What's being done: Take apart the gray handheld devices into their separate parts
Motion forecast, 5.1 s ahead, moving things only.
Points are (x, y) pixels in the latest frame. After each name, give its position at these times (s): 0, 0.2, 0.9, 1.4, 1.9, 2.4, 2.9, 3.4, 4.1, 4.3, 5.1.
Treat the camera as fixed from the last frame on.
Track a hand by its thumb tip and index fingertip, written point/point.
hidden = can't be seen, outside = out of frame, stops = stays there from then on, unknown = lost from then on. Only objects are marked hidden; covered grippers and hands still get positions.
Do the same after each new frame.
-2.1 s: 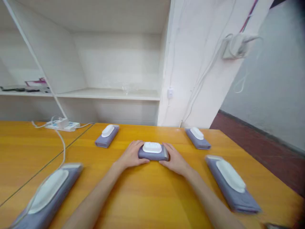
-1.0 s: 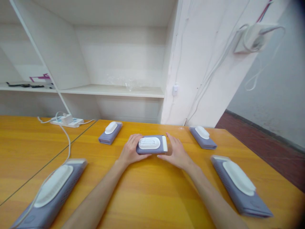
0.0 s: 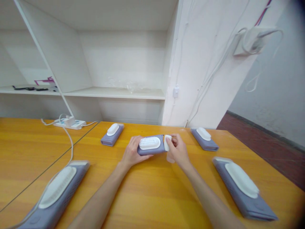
gray device body: (151, 146) (151, 146) (154, 150) (156, 150) (154, 151) (154, 148) (154, 148) (163, 138) (153, 150) (152, 160) (150, 150)
white oval brush: (150, 143) (150, 143) (154, 148) (156, 147) (155, 150) (154, 148) (151, 147) (145, 144) hidden hidden hidden
white roller: (167, 142) (171, 147) hidden hidden hidden hidden hidden hidden hidden hidden (172, 152)
gray end cap: hidden hidden hidden hidden hidden hidden hidden hidden (159, 133) (164, 150) (151, 167)
left hand: (151, 154)/(146, 140) (151, 154)/(146, 139) (152, 158)/(149, 141) (157, 156)/(151, 139) (158, 153)/(150, 140) (157, 150)/(149, 140) (155, 149)/(147, 140) (149, 146)/(142, 137) (156, 146)/(156, 142) (151, 149)/(155, 145) (151, 131)/(147, 128)
right hand: (169, 138)/(169, 137) (170, 142)/(172, 142) (158, 154)/(164, 135) (157, 157)/(162, 142) (158, 158)/(161, 147) (158, 156)/(162, 147) (158, 155)/(161, 145) (163, 147)/(175, 139) (162, 151)/(165, 143) unknown

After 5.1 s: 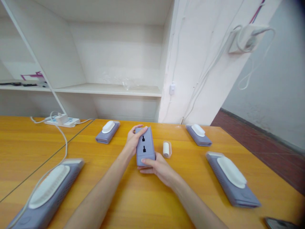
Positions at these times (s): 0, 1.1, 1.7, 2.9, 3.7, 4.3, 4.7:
gray device body: (145, 146) (144, 144) (126, 126) (140, 163) stops
gray end cap: (146, 163) (145, 162) (148, 159) (160, 150) (154, 156) stops
metal spring: hidden hidden hidden hidden (154, 139) (135, 134) (135, 143)
flat gray slotted plate: hidden hidden (149, 154) (159, 146) (163, 149) hidden hidden
left hand: (147, 128)/(143, 125) (146, 125)/(141, 121) (117, 116)/(116, 119) (160, 138)/(160, 138) (150, 136)/(149, 138) (131, 131)/(124, 136) (129, 156)/(124, 146)
right hand: (143, 160)/(143, 153) (143, 158)/(142, 154) (146, 162)/(148, 156) (155, 150)/(157, 148) (167, 145)/(166, 141) (160, 148)/(162, 145) (158, 149)/(159, 148)

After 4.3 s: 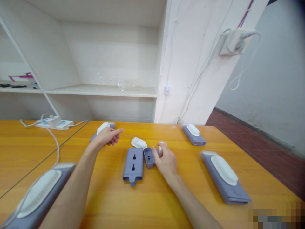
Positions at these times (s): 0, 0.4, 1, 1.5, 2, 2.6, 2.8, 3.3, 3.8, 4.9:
gray device body: (134, 164) (134, 164) (139, 158) (146, 130) (148, 133) stops
white oval brush: (139, 143) (139, 143) (139, 143) (139, 143) (144, 146) (139, 130) (145, 124) (150, 125) stops
white roller: (161, 148) (161, 148) (161, 148) (161, 148) (163, 144) (163, 145) (162, 138) (151, 132) (149, 129) (149, 129)
gray end cap: (149, 157) (149, 157) (152, 160) (153, 160) (154, 159) (154, 159) (154, 159) (154, 159) (154, 159) (162, 137)
metal spring: (127, 135) (127, 145) (127, 145) (127, 145) (127, 145) (127, 145) (127, 145) (127, 145) (127, 145) (131, 187)
left hand: (126, 132)/(118, 138) (124, 158)/(119, 148) (131, 159)/(144, 150) (140, 130)/(146, 124) (147, 140)/(145, 133) (145, 134)/(137, 129) (149, 126)/(140, 124) (152, 124)/(146, 123) (144, 124)/(142, 122) (127, 196)/(126, 191)
right hand: (155, 148)/(157, 146) (153, 150)/(154, 149) (154, 152)/(152, 157) (154, 151)/(153, 153) (162, 142)/(166, 141) (164, 147)/(166, 144) (164, 143)/(163, 138) (153, 137)/(152, 131) (153, 133)/(152, 126) (161, 137)/(164, 135)

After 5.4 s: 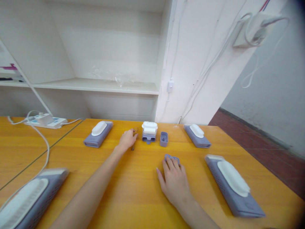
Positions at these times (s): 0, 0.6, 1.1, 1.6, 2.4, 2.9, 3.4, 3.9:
flat gray slotted plate: (172, 160) (152, 152) stops
gray device body: (234, 188) (234, 188) (216, 193) (141, 185) (134, 154) (139, 158) (143, 164) (141, 158)
white oval brush: (234, 177) (234, 177) (217, 186) (144, 184) (131, 151) (138, 154) (141, 160) (138, 155)
white roller: (214, 158) (214, 158) (207, 161) (158, 182) (145, 149) (151, 155) (155, 162) (153, 155)
clear plastic cap: (214, 156) (214, 156) (207, 159) (160, 184) (159, 163) (159, 174) stops
left hand: (138, 134)/(135, 133) (144, 144)/(142, 131) (155, 153)/(152, 140) (152, 210)/(153, 169) (138, 165)/(139, 142) (140, 169)/(146, 144) (141, 176)/(150, 149) (141, 170)/(145, 143)
right hand: (160, 168)/(162, 161) (162, 162)/(161, 151) (202, 158)/(206, 158) (156, 198)/(153, 166) (153, 167)/(159, 151) (153, 176)/(162, 148) (146, 175)/(156, 158) (147, 169)/(157, 156)

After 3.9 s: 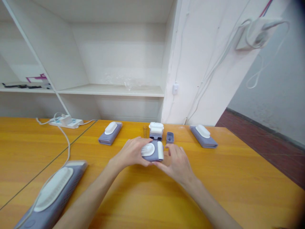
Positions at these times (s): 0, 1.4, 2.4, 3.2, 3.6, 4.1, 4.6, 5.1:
gray device body: (150, 152) (149, 155) (151, 161) (156, 162) (156, 162) (157, 158) (157, 145) (154, 145)
white oval brush: (148, 149) (148, 152) (147, 157) (150, 155) (149, 153) (144, 147) (133, 163) (128, 161)
white roller: (161, 151) (165, 156) (166, 168) stops
left hand: (150, 164)/(152, 141) (152, 169)/(156, 144) (153, 173)/(155, 149) (157, 152)/(155, 150) (157, 152)/(147, 147) (151, 146)/(145, 140) (140, 148)/(141, 142) (151, 138)/(141, 130)
right hand: (155, 163)/(164, 152) (165, 151)/(168, 149) (155, 172)/(159, 149) (154, 173)/(160, 153) (155, 171)/(161, 152) (155, 168)/(164, 150) (163, 158)/(174, 144) (161, 158)/(169, 142)

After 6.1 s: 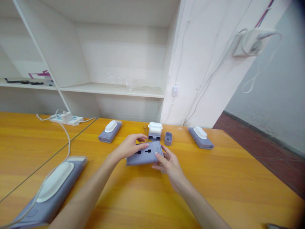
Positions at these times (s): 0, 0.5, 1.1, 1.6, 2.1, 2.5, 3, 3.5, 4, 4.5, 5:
gray device body: (144, 153) (154, 140) (158, 143) (158, 143) (158, 143) (158, 145) (158, 146) (159, 147) stops
left hand: (148, 145)/(148, 138) (153, 132)/(146, 128) (159, 134)/(152, 125) (163, 135)/(150, 122) (163, 136)/(154, 124) (163, 136)/(154, 125) (163, 137)/(155, 126) (163, 138)/(156, 127) (161, 139)/(153, 128) (163, 142)/(157, 131) (163, 142)/(156, 131)

